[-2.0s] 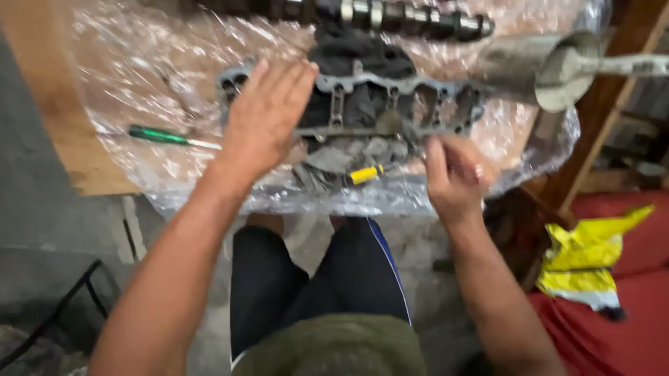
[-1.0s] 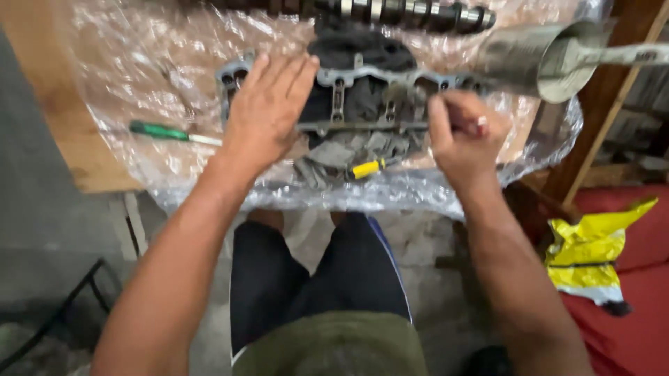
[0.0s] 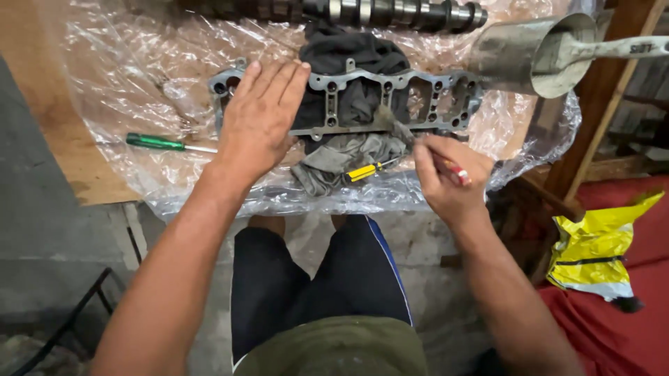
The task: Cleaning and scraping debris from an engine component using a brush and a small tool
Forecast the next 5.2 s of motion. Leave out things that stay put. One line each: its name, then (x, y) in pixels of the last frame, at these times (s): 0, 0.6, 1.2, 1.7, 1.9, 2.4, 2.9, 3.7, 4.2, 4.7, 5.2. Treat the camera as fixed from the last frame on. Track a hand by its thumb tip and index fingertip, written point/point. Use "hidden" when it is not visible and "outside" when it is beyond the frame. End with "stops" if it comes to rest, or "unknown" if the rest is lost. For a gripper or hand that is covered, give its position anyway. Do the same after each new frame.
red-handled paintbrush: (422, 147) (431, 118) (426, 122) (434, 125) (466, 95) (487, 120) (515, 109) (480, 110) (490, 141) (479, 131) (519, 124)
left hand: (287, 131)/(305, 65) (276, 121)/(305, 66) (262, 124)/(307, 67) (281, 125)/(305, 63) (292, 138)/(308, 69) (299, 142)/(307, 66) (294, 143)/(306, 66) (291, 140)/(307, 66) (288, 140)/(306, 67) (293, 142)/(308, 68) (296, 143)/(308, 66)
right hand: (420, 141)/(416, 146) (426, 105)/(423, 112) (419, 116)/(422, 130) (436, 114)/(430, 123) (471, 85)/(462, 91) (486, 110)/(481, 120) (517, 96)/(513, 100) (480, 103)/(471, 109) (492, 132)/(487, 138) (483, 122)/(477, 129) (524, 117)/(520, 119)

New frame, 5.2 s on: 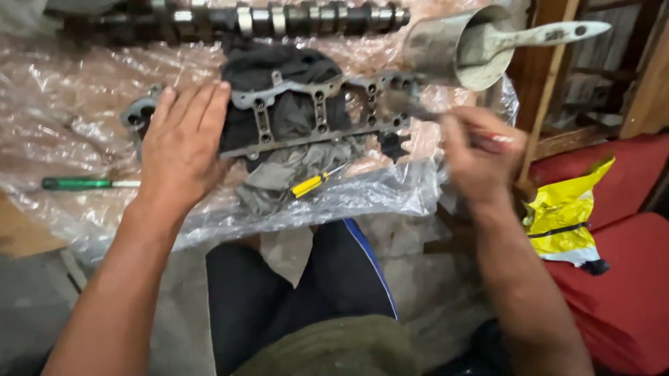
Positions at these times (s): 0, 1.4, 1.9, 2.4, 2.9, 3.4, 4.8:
red-handled paintbrush: (445, 121) (545, 87) (459, 116) (455, 109) (455, 121) (463, 132) (452, 104)
right hand: (449, 114)/(445, 116) (541, 71)/(534, 80) (466, 113)/(461, 113) (459, 101)/(451, 106) (465, 115)/(460, 120) (473, 135)/(463, 139) (448, 95)/(448, 101)

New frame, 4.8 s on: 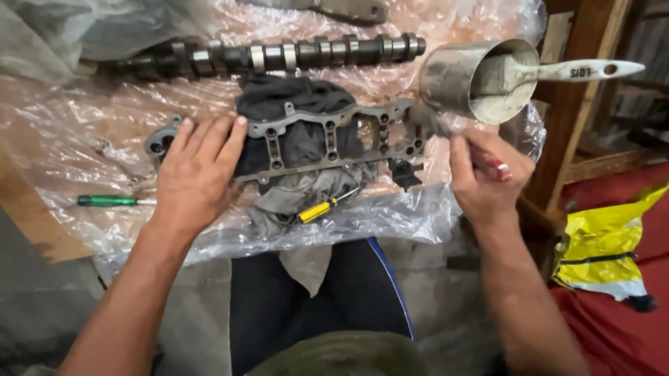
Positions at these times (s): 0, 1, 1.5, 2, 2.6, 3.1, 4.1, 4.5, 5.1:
red-handled paintbrush: (460, 143) (392, 164) (362, 167) (412, 166) (514, 114) stops
yellow-handled screwdriver: (328, 206) (328, 206) (328, 206) (328, 206) (328, 206) (354, 224) (291, 228) (277, 203) (293, 207)
light grey rag: (301, 195) (301, 195) (301, 195) (301, 195) (301, 195) (318, 188) (289, 186) (284, 181) (281, 181)
left hand: (238, 185)/(242, 122) (240, 186)/(241, 122) (234, 174)/(237, 122) (230, 171)/(237, 123) (221, 195)/(201, 141) (297, 216)/(299, 199) (251, 204)/(236, 181) (265, 209)/(264, 201) (267, 197)/(272, 186)
right hand: (456, 132)/(456, 139) (373, 161)/(379, 160) (347, 150)/(346, 171) (403, 163)/(404, 169) (419, 210)/(424, 211) (350, 223)/(357, 217) (291, 228)/(298, 228) (269, 207)/(279, 197) (290, 211)/(299, 203)

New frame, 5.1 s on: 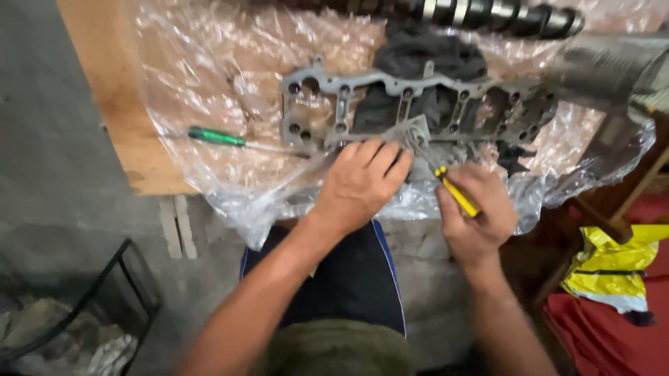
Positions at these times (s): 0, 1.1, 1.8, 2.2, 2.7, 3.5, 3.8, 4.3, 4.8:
yellow-handled screwdriver: (443, 178) (434, 161) (437, 154) (441, 151) (453, 144) (481, 210) (478, 206) (471, 180) (450, 145)
light grey rag: (410, 149) (397, 134) (397, 134) (397, 134) (397, 134) (397, 134) (424, 167) (411, 144) (413, 143)
left hand: (403, 163)/(410, 153) (369, 152)/(401, 68) (364, 152)/(396, 75) (357, 146)/(398, 76) (360, 146)/(402, 77) (394, 142)/(425, 125) (412, 218)/(407, 177) (383, 154)/(394, 125) (395, 167)/(401, 132)
right hand: (438, 181)/(451, 174) (419, 148)/(419, 136) (423, 139)/(418, 132) (423, 134)/(419, 129) (438, 120)/(426, 123) (475, 184)/(453, 187) (474, 196)/(465, 191) (456, 173)/(452, 168) (437, 138)/(433, 139)

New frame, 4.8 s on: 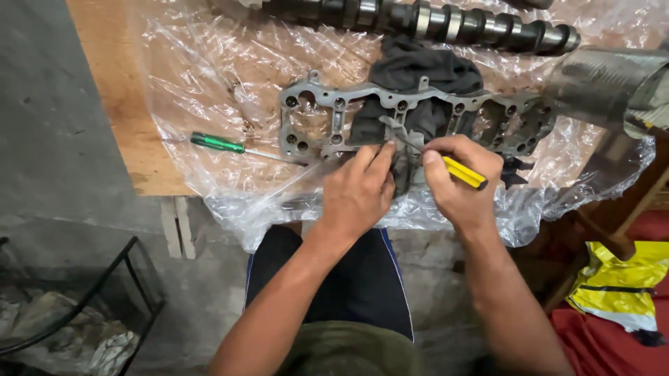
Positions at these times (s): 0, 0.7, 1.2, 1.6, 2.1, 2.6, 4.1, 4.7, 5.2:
yellow-handled screwdriver: (437, 158) (421, 138) (410, 159) (416, 169) (433, 166) (421, 158) hidden hidden hidden
light grey rag: (405, 154) (387, 172) stops
left hand: (388, 176)/(393, 143) (347, 129)/(375, 81) (348, 127)/(374, 85) (353, 127)/(376, 83) (361, 147)/(379, 84) (355, 124)/(378, 82) (350, 126)/(374, 87) (359, 146)/(381, 87) (358, 144)/(387, 87)
right hand: (426, 150)/(423, 151) (397, 144)/(397, 135) (434, 173)/(407, 155) (397, 163)/(394, 152) (413, 153)/(413, 146) (403, 146)/(401, 140) (425, 177)/(424, 162) (432, 158)/(432, 164) (449, 165)/(436, 164)

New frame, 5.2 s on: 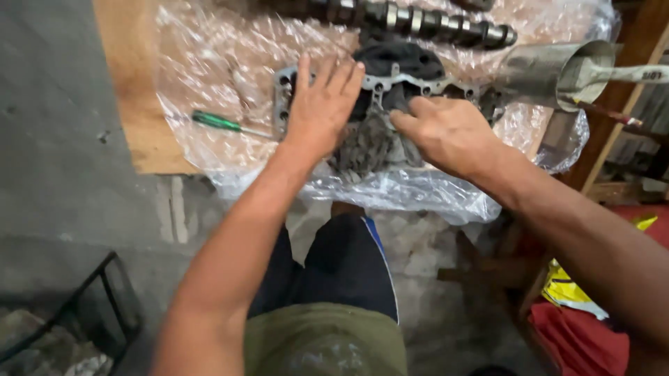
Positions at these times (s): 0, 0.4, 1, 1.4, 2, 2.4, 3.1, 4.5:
yellow-handled screwdriver: hidden (448, 153) (464, 158) (451, 159) (412, 148) (353, 135) (325, 105) (334, 130)
light grey rag: (371, 146) (389, 150) (393, 146) (366, 146) (328, 137) (326, 131) (322, 147) (327, 124)
left hand: (339, 118)/(361, 63) (385, 168)/(392, 158) (395, 164)/(390, 173) (337, 170)/(322, 160) (323, 123)/(311, 101) (314, 99)/(306, 98) (323, 134)/(312, 63) (312, 106)/(309, 98)
right hand: (416, 120)/(406, 119) (449, 156)/(451, 142) (467, 165)/(472, 154) (456, 167)/(462, 160) (411, 149)/(423, 146) (350, 137)/(352, 130) (315, 114)/(326, 109) (331, 133)/(323, 122)

